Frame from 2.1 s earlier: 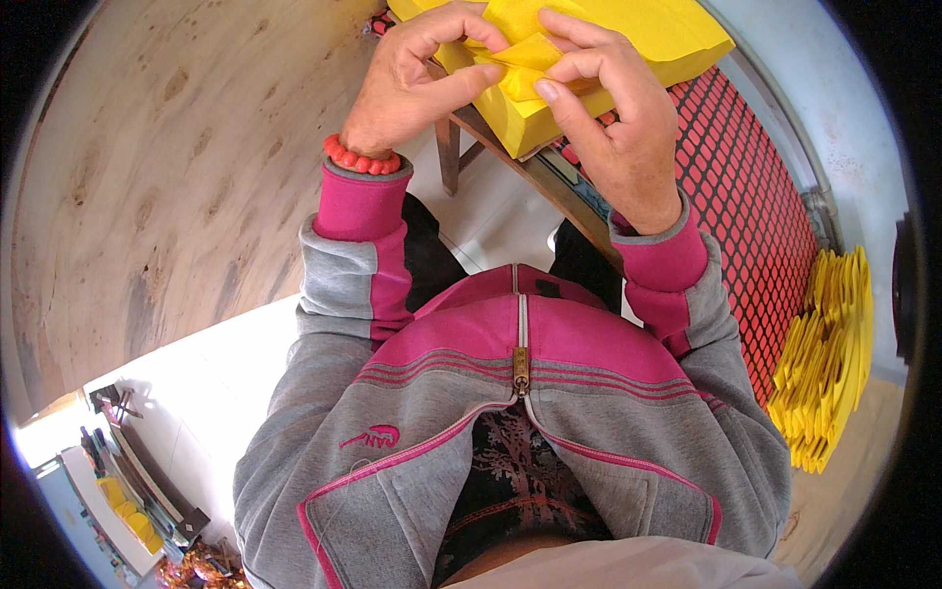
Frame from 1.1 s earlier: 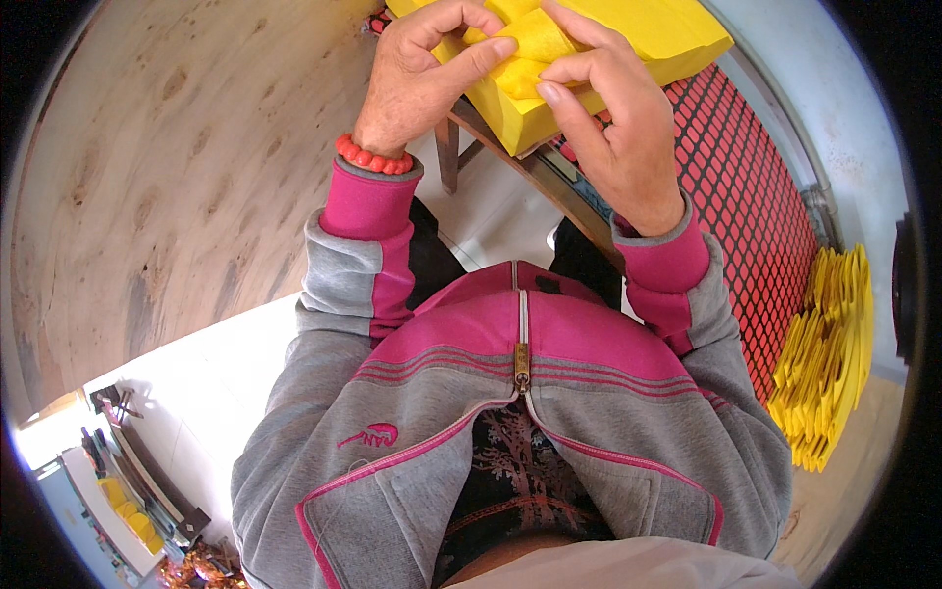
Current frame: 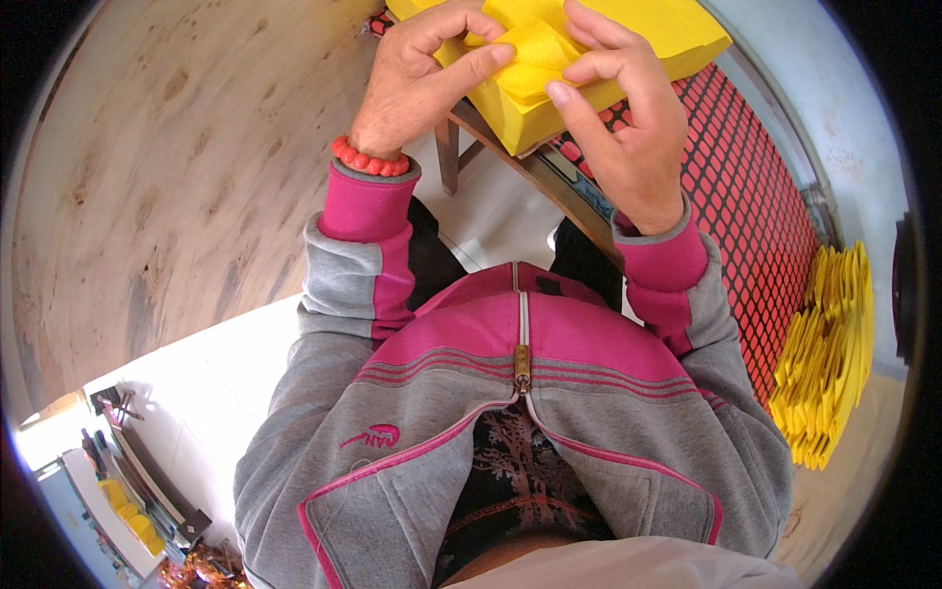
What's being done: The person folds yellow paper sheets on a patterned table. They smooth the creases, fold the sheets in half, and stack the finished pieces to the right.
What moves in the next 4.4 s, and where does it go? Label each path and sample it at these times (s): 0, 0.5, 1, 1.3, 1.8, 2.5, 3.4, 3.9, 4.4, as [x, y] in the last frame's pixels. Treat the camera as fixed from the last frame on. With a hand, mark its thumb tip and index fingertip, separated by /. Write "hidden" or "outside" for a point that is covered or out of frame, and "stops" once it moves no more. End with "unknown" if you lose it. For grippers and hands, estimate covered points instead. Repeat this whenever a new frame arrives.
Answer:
thin bunch of yellow paper sheets: [548, 24] [565, 48] [571, 40] [574, 36] [572, 24] [558, 21] [584, 2] outside [702, 110]
left hand: [491, 55]/[491, 46] [501, 46]/[493, 49] [487, 22]/[483, 20] [477, 19]/[474, 12] [480, 54]/[505, 51] [476, 62]/[503, 54] [502, 54]/[529, 13] outside [707, 218]/[741, 216]
right hand: [567, 78]/[582, 57] [547, 185]/[553, 174] [585, 183]/[599, 173] [594, 182]/[606, 177] [569, 176]/[576, 161] [549, 83]/[550, 66] [659, 180]/[667, 155] [661, 177]/[654, 165] [777, 154]/[736, 136]

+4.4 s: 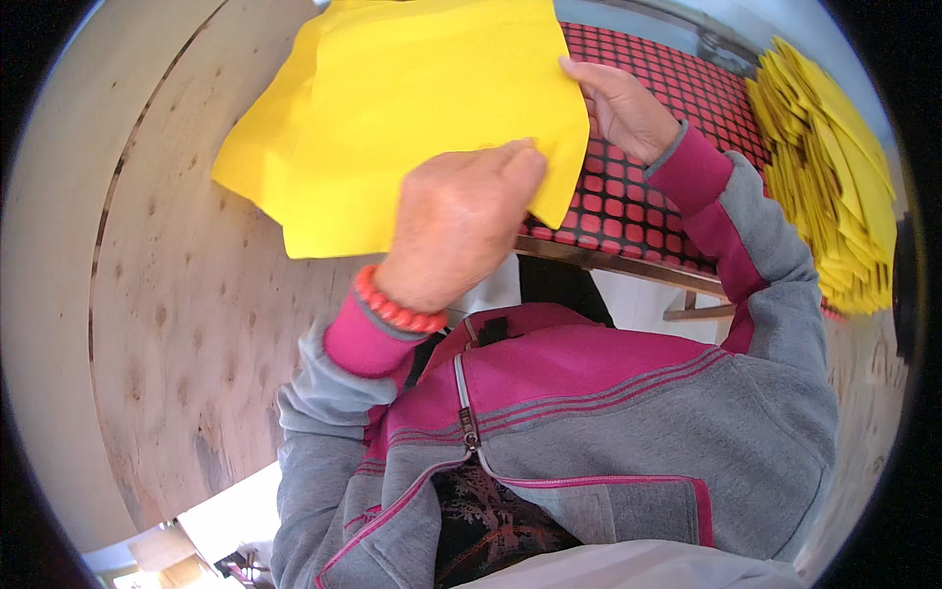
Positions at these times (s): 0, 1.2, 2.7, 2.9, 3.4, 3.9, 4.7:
thin bunch of yellow paper sheets: [449, 103] [624, 156] [629, 166] [634, 168] [633, 167] [632, 155] [640, 151]
left hand: [502, 191]/[530, 159] [628, 109]/[625, 90] [637, 154]/[647, 115] [638, 159]/[647, 120] [637, 161]/[648, 118] [623, 149]/[620, 97] [617, 141]/[608, 96]
right hand: [575, 52]/[540, 74] [682, 132]/[684, 131] [696, 110]/[703, 125] [694, 120]/[700, 116] [719, 167]/[728, 181] [703, 155]/[712, 165] [686, 88]/[691, 92]

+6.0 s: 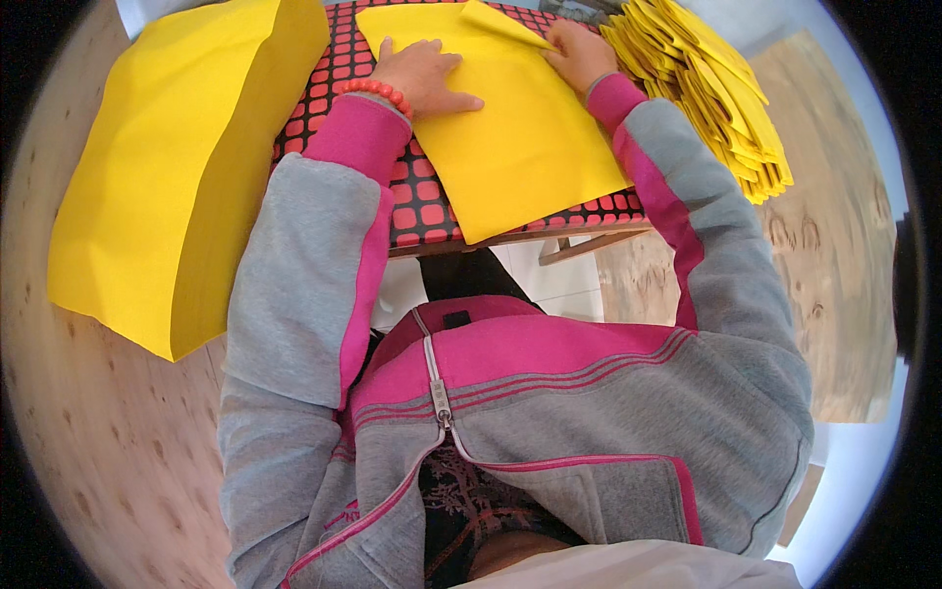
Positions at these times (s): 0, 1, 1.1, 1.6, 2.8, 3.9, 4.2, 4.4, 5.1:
thin bunch of yellow paper sheets: [500, 115] [505, 104] [504, 104] [508, 103] [518, 71] [503, 146] [510, 141] [504, 131] [487, 108]
left hand: [475, 106]/[453, 62] [474, 101]/[448, 62] [472, 95]/[446, 58] [469, 84]/[442, 61] [452, 64]/[425, 28] [470, 193]/[464, 190] [452, 201]/[450, 200] [416, 201]/[422, 191] [346, 128]/[346, 119]
right hand: [542, 54]/[551, 45] [546, 39]/[549, 32] [548, 39]/[556, 34] [566, 56]/[567, 56] [572, 43]/[573, 52] [535, 293]/[527, 275] [535, 216]/[530, 175] [589, 197]/[583, 165] [607, 125]/[596, 113]

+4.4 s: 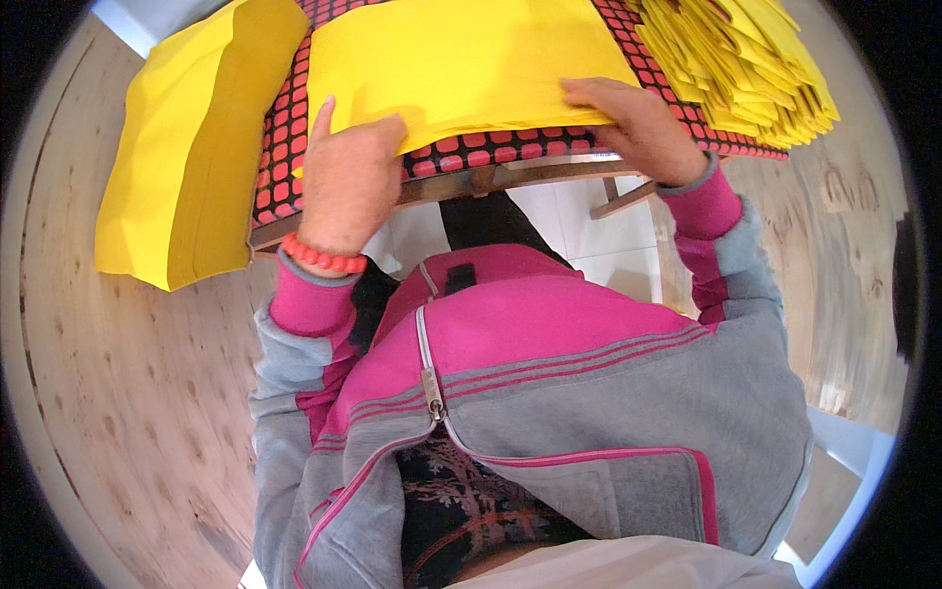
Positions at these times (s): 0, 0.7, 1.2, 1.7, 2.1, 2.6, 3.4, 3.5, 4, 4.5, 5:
thin bunch of yellow paper sheets: [468, 66] [459, 50] [458, 49] [458, 52] [455, 53] [448, 60] [466, 43] [467, 43] [469, 54] stops
left hand: [386, 147]/[394, 137] [323, 94]/[328, 85] [318, 92]/[314, 97] [316, 99]/[305, 97] [311, 103]/[296, 86] [522, 131]/[493, 63] [451, 137]/[423, 79] [452, 137]/[422, 78] unknown
right hand: [588, 126]/[572, 91] [603, 49]/[594, 40] [597, 41]/[602, 36] [597, 46]/[605, 25] [597, 47]/[604, 22] [603, 46]/[607, 22] [435, 153]/[444, 90] [441, 152]/[451, 88] [562, 125]/[594, 73] [559, 103]/[563, 63] [585, 118]/[592, 70]

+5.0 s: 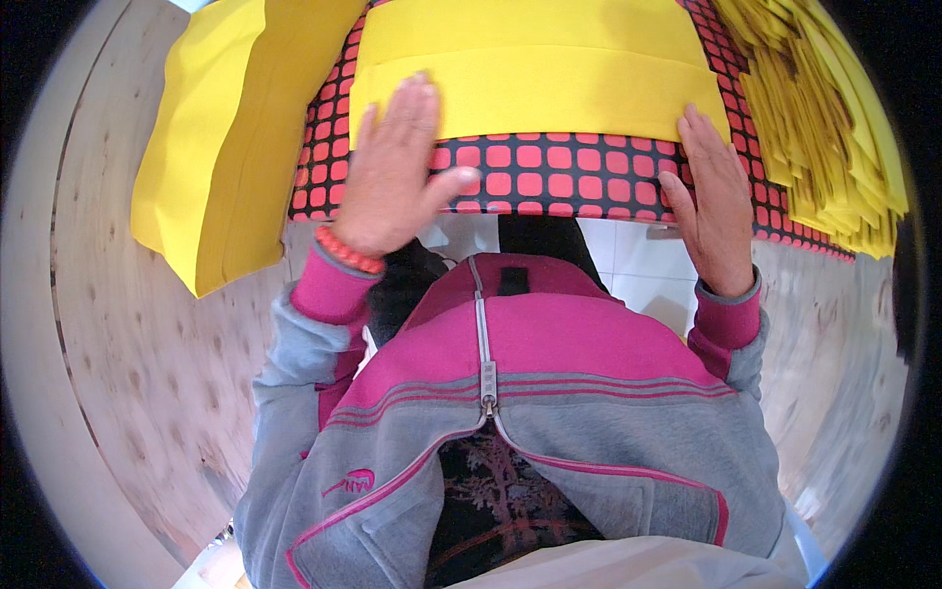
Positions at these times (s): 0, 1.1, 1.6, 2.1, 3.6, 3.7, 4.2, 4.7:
thin bunch of yellow paper sheets: [542, 66] [554, 65] [554, 66] [537, 61] [508, 171] [518, 182] [527, 151] [554, 125]
left hand: [471, 172]/[429, 87] [429, 155]/[396, 90] [487, 165]/[481, 94] [426, 134]/[447, 87] [416, 220]/[449, 183] [405, 227]/[445, 183] [420, 99]/[448, 81] [458, 162]/[463, 97]
right hand: [663, 172]/[684, 119] [671, 177]/[713, 141] [587, 162]/[608, 106] [673, 149]/[706, 106] [653, 178]/[670, 108] [630, 180]/[638, 113] [554, 223]/[550, 210] [507, 190]/[512, 176]

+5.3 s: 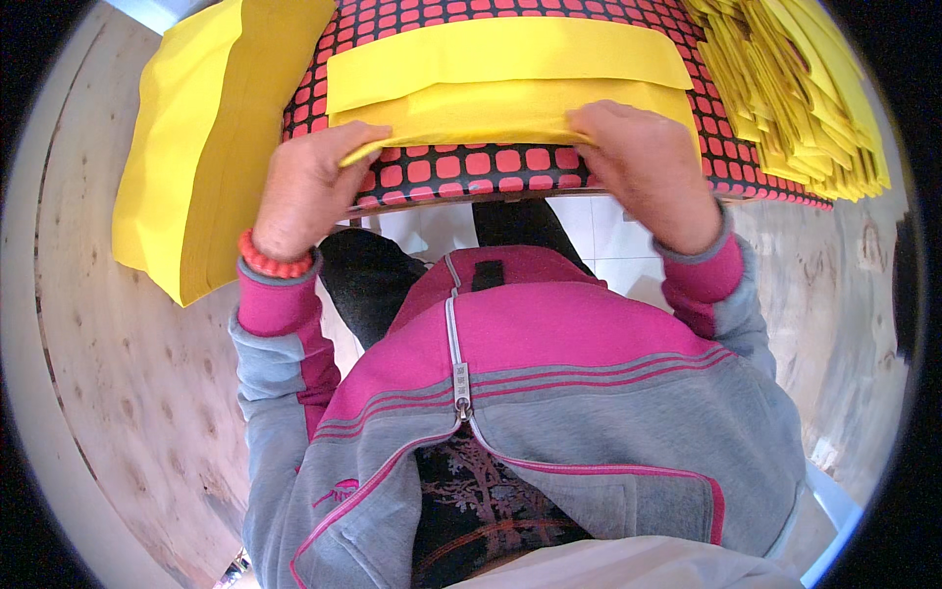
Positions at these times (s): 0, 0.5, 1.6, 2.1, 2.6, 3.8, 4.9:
thin bunch of yellow paper sheets: [508, 85] [515, 70] [523, 66] [504, 70] [500, 71] [530, 68] [504, 73]
left hand: [372, 155]/[381, 133] [345, 116]/[351, 99] [333, 91]/[321, 67] [336, 88]/[319, 68] [565, 110]/[549, 45] [553, 106]/[551, 51] [509, 137]/[491, 111]
right hand: [592, 144]/[585, 124] [685, 108]/[674, 90] [668, 84]/[681, 59] [671, 81]/[679, 59] [672, 81]/[679, 59] [615, 114]/[634, 91] [560, 91]/[581, 44]

